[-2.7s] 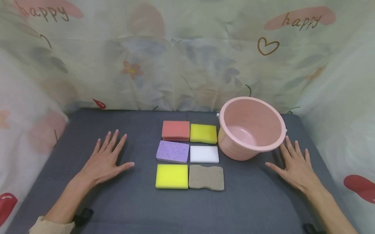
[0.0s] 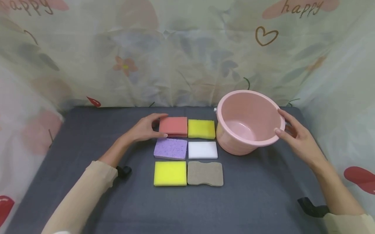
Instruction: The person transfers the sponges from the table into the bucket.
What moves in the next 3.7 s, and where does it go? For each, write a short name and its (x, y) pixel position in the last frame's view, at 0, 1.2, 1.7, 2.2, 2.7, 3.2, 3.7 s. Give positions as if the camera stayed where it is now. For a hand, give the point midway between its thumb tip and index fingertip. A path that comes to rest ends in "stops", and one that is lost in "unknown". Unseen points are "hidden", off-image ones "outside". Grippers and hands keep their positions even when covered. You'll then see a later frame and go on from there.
coral red sponge: (173, 127) (172, 121) (173, 116) (183, 107) (199, 104) (219, 100) (235, 103)
left hand: (168, 125) (169, 120) (171, 114) (178, 107) (194, 101) (214, 96) (229, 99)

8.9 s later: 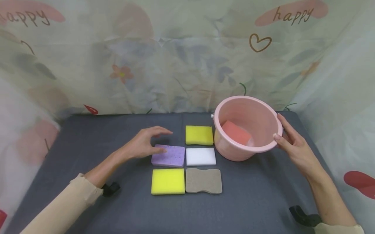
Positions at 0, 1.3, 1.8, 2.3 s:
purple sponge: (168, 156) (169, 155) (168, 150) (169, 138)
left hand: (170, 141) (169, 154) (168, 149) (170, 138)

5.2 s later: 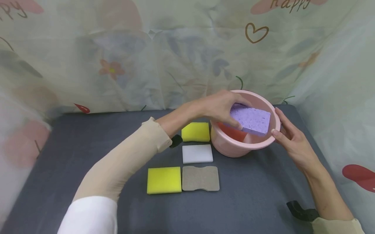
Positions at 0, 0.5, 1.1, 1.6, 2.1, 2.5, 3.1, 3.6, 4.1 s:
purple sponge: (250, 120) (245, 125) (234, 136) stops
left hand: (244, 117) (240, 123) (240, 122) (232, 122) (202, 128) (186, 143) (169, 161) (166, 173) (165, 179)

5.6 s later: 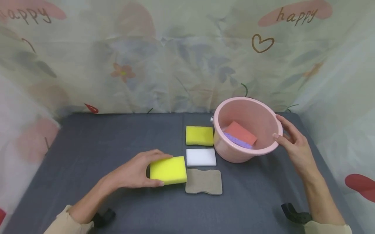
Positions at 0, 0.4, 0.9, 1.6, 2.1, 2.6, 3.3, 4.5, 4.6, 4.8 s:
bright yellow scouring sponge: (168, 170) (173, 158) (182, 141) (203, 124) (218, 115) (233, 114) (250, 120) (243, 132) stops
left hand: (170, 168) (174, 156) (182, 140) (201, 123) (215, 114) (231, 112) (247, 117) (248, 115) (246, 113) unknown

